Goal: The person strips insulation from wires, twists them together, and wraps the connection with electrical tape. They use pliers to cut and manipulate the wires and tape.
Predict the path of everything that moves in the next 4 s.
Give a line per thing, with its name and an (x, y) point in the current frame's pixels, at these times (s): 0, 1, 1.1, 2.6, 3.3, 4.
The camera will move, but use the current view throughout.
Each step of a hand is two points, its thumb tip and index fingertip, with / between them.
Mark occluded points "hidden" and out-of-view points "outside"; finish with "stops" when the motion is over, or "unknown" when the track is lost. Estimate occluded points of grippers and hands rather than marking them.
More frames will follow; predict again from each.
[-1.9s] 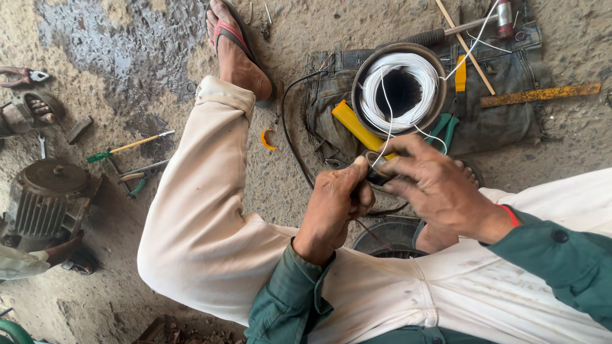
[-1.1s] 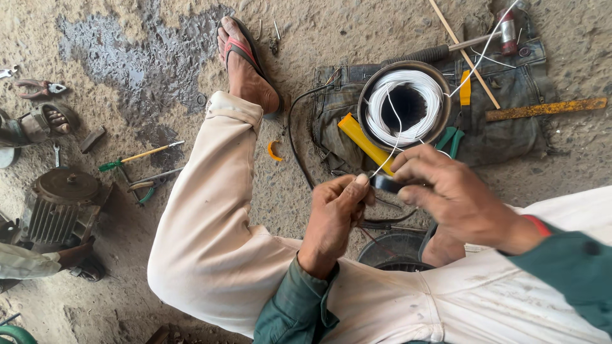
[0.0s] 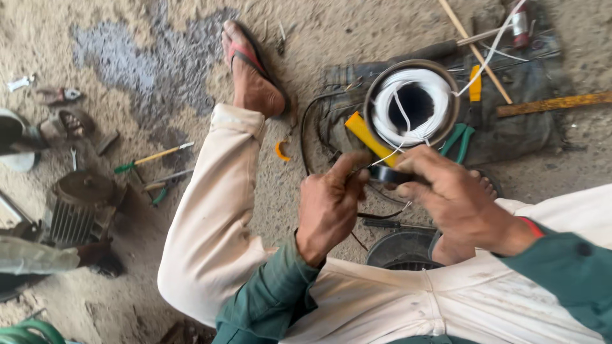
black electrical tape roll: (389, 175) (381, 159) (377, 157) (372, 160) (387, 174) (383, 172)
black cable with split leads: (354, 189) (361, 197) (362, 198) (363, 198) (355, 197) (358, 192)
left hand: (361, 174)/(366, 166) (373, 177)/(373, 174) (375, 174)/(374, 178) (370, 173)/(370, 167) (369, 157)/(373, 195) (364, 152)/(368, 188)
right hand: (400, 194)/(396, 176) (430, 175)/(399, 166) (430, 174)/(400, 162) (421, 187)/(395, 167) (390, 185)/(381, 173) (396, 189)/(388, 154)

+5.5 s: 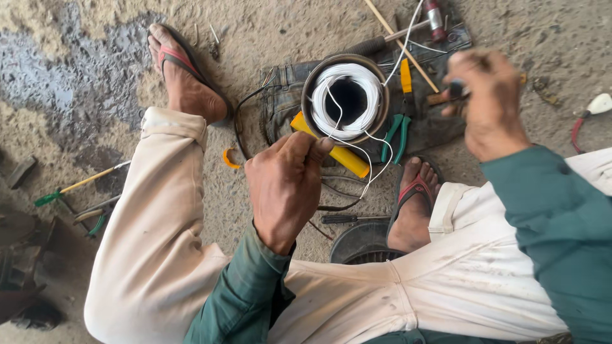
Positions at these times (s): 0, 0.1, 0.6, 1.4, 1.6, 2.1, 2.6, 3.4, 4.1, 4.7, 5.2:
black electrical tape roll: (456, 91) (450, 102) (448, 131) (455, 122) stops
black cable with split leads: (318, 196) (318, 200) (318, 219) (309, 233) (300, 231) (270, 224) (329, 213) (344, 197) (359, 201) (359, 191) (361, 196)
left hand: (332, 139)/(307, 162) (330, 138)/(318, 170) (340, 150)/(343, 171) (260, 149)/(277, 147) (267, 192)/(278, 190) (252, 219)/(274, 199) (316, 227)/(335, 234) (337, 216)/(341, 179) (328, 193)/(372, 208) (365, 185)/(385, 198) (392, 225)/(377, 212)
right hand: (460, 59)/(459, 61) (440, 85)/(444, 84) (430, 105)/(463, 84) (383, 160)/(375, 162) (380, 160)/(370, 165) (361, 155)/(344, 168) (362, 114)/(344, 132) (356, 117)/(327, 127) (383, 82)/(352, 118) (375, 282)/(368, 267) (410, 209)/(403, 206)

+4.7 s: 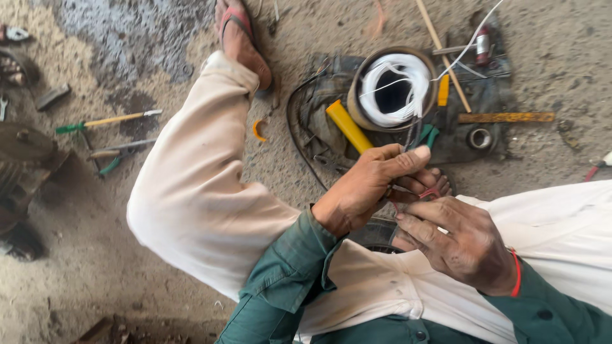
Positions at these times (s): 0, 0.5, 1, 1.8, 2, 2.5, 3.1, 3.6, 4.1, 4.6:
black cable with split leads: (404, 158) (402, 166) (394, 168) (390, 166) (391, 166) (393, 161) (390, 162) (394, 163) (395, 162) (399, 164)
long white lead wire: (473, 40) (473, 40) (473, 40) (431, 147) (424, 146) (423, 147) (418, 144) (418, 147) (420, 144) (424, 146)
left hand: (418, 147)/(427, 168) (435, 188)/(420, 177) (419, 189)/(419, 191) (421, 178)/(419, 181) (422, 178)/(419, 183) (417, 181)/(421, 182) (423, 172)/(419, 188) (425, 175)/(420, 189) (422, 172)/(426, 180) (423, 178)/(419, 185)
right hand: (403, 242)/(405, 221) (449, 182)/(441, 180) (561, 10)/(565, 8) (441, 201)/(440, 186) (434, 203)/(434, 192) (429, 205)/(428, 196) (438, 194)/(438, 172) (427, 197)/(427, 189) (439, 186)/(429, 205) (437, 184)/(426, 201)

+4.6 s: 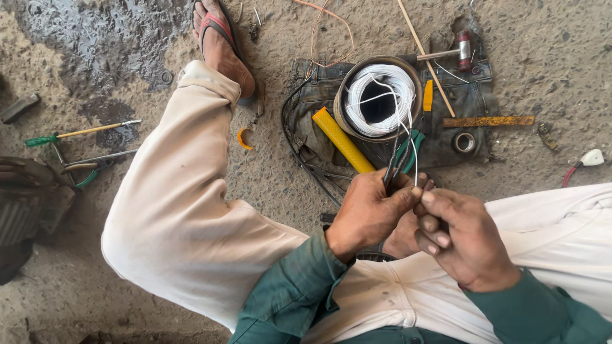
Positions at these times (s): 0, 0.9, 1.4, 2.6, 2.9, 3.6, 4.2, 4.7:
black cable with split leads: (390, 175) (386, 174) (370, 157) (334, 144) (336, 144) (340, 141) (336, 140) (345, 142)
long white lead wire: (415, 158) (414, 157) (417, 166) (374, 144) (379, 143) (383, 141) (377, 146) (387, 149)
left hand: (415, 191)/(411, 197) (419, 190)/(410, 204) (390, 158)/(392, 160) (359, 173)/(357, 173) (362, 180)/(361, 178) (366, 179)/(364, 177) (371, 172)/(361, 169) (374, 180)/(372, 176)
right hand: (429, 195)/(418, 211) (423, 213)/(429, 198) (422, 221)/(415, 226) (407, 205)/(410, 207) (359, 166)/(367, 169) (336, 174)/(342, 174) (421, 259)/(424, 247) (450, 256)/(434, 220)

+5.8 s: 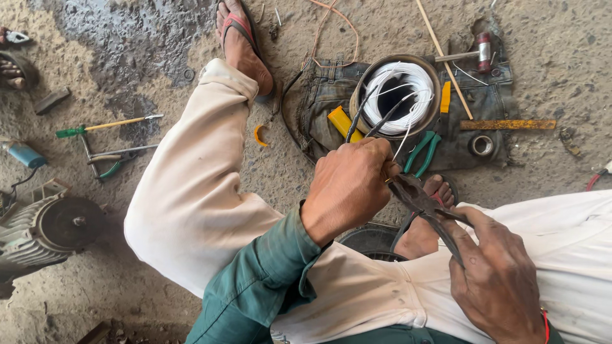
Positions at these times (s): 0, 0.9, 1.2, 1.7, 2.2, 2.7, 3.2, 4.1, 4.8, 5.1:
dark steel pliers: (427, 209) (425, 211) (415, 223) (426, 212) (416, 228) (429, 215) (422, 235) (421, 238) (400, 217) (391, 208)
black cable with split leads: (359, 136) (357, 136) (360, 132) (359, 135) (362, 137) (358, 138) (365, 140) (364, 144) (364, 149) (371, 140)
long white lead wire: (404, 140) (402, 143) (408, 139) (404, 141) (410, 144) (402, 140) (413, 145) (413, 147) (403, 148) (404, 155)
left hand: (394, 170)/(383, 169) (390, 171)/(384, 169) (390, 174)/(387, 172) (394, 168)/(384, 170) (392, 175)/(387, 174) (392, 169)/(384, 170) (391, 178)/(390, 174) (392, 173)/(388, 174) (388, 192)/(386, 168) (398, 183)/(396, 163)
right hand: (458, 259)/(447, 221) (450, 262)/(444, 225) (432, 278)/(424, 279) (447, 261)/(443, 222) (443, 293)/(414, 267) (449, 263)/(444, 225) (449, 296)/(419, 270) (429, 282)/(416, 273) (394, 217)/(399, 208) (414, 168)/(402, 143)

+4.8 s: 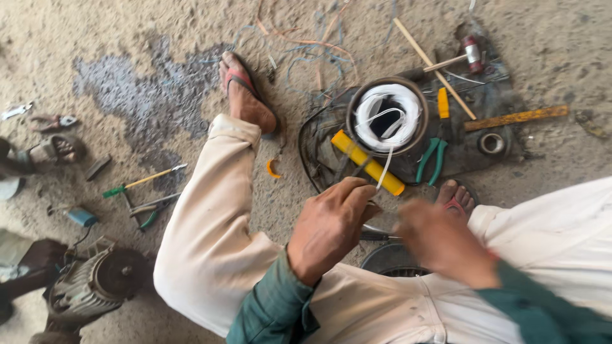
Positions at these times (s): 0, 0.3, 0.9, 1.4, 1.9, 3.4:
dark steel pliers: (401, 230) (391, 223) stops
black cable with split leads: (349, 174) (354, 164) (347, 161) (347, 159) (342, 164) (337, 164)
long white lead wire: (385, 168) (388, 174) (423, 137) (421, 135) (416, 146) (403, 160)
left hand: (378, 211)/(372, 189) (385, 201)/(380, 183) (371, 187)/(377, 177) (379, 173)/(368, 165) (359, 202)/(375, 182) (361, 193)/(366, 185)
right hand: (401, 229)/(405, 219) (402, 184)/(385, 163) (413, 178)/(409, 162) (414, 175)/(409, 164) (412, 186)/(401, 174) outside

